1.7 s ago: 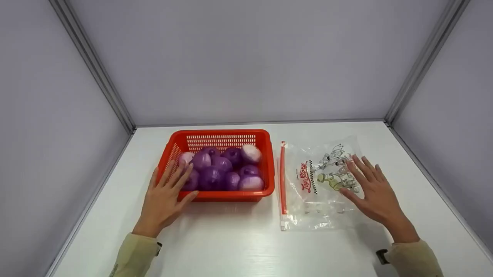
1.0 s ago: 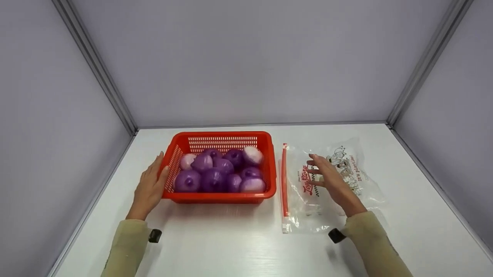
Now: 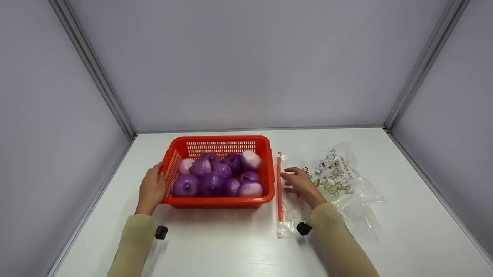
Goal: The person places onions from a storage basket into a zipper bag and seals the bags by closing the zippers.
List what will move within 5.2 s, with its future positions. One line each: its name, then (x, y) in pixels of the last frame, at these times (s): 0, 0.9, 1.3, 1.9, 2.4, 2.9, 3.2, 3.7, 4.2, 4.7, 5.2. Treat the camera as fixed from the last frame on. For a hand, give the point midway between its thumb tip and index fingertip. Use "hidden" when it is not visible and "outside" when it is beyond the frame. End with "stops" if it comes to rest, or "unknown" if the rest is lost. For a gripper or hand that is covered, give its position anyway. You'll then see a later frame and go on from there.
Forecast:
clear zipper bag with red seal: (324, 189) (323, 188) (323, 188) (323, 188) (323, 188) (323, 187) (323, 186) (330, 182) (328, 185) (322, 188) (310, 182)
left hand: (165, 165) (164, 167) (164, 167) (165, 167) (164, 167) (164, 166) (164, 166) (181, 155) (273, 171) (284, 172) (266, 169)
right hand: (283, 171) (281, 177) (280, 177) (279, 177) (281, 176) (282, 177) (283, 174) (295, 166) (292, 168) (289, 172) (320, 166)

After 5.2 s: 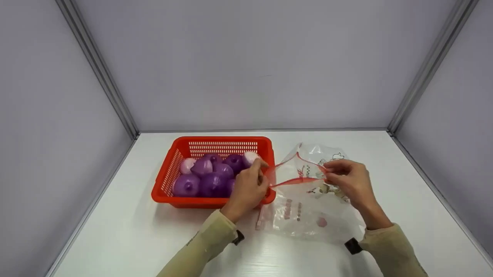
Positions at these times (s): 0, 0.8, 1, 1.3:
left hand: (268, 171) (275, 175) (267, 171) (241, 162)

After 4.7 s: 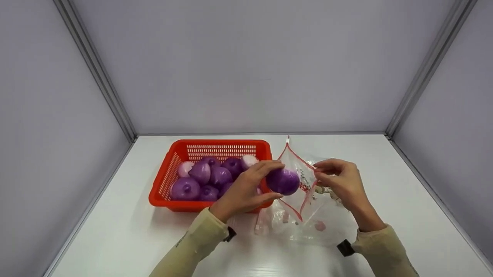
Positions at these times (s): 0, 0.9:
dark purple onion: (283, 181) (295, 192)
left hand: (284, 179) (213, 168)

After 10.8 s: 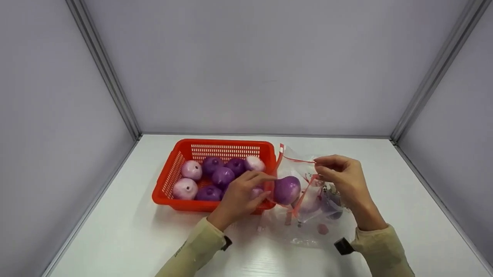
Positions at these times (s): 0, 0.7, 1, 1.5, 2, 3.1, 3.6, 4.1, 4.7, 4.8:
purple and white onion: (257, 193) (253, 194) (253, 193) (255, 179) (257, 174) (285, 177) (295, 176) stops
left hand: (273, 184) (259, 188) (260, 189) (256, 172) (258, 169) (285, 178) (286, 182) (284, 184) (242, 172) (236, 172)

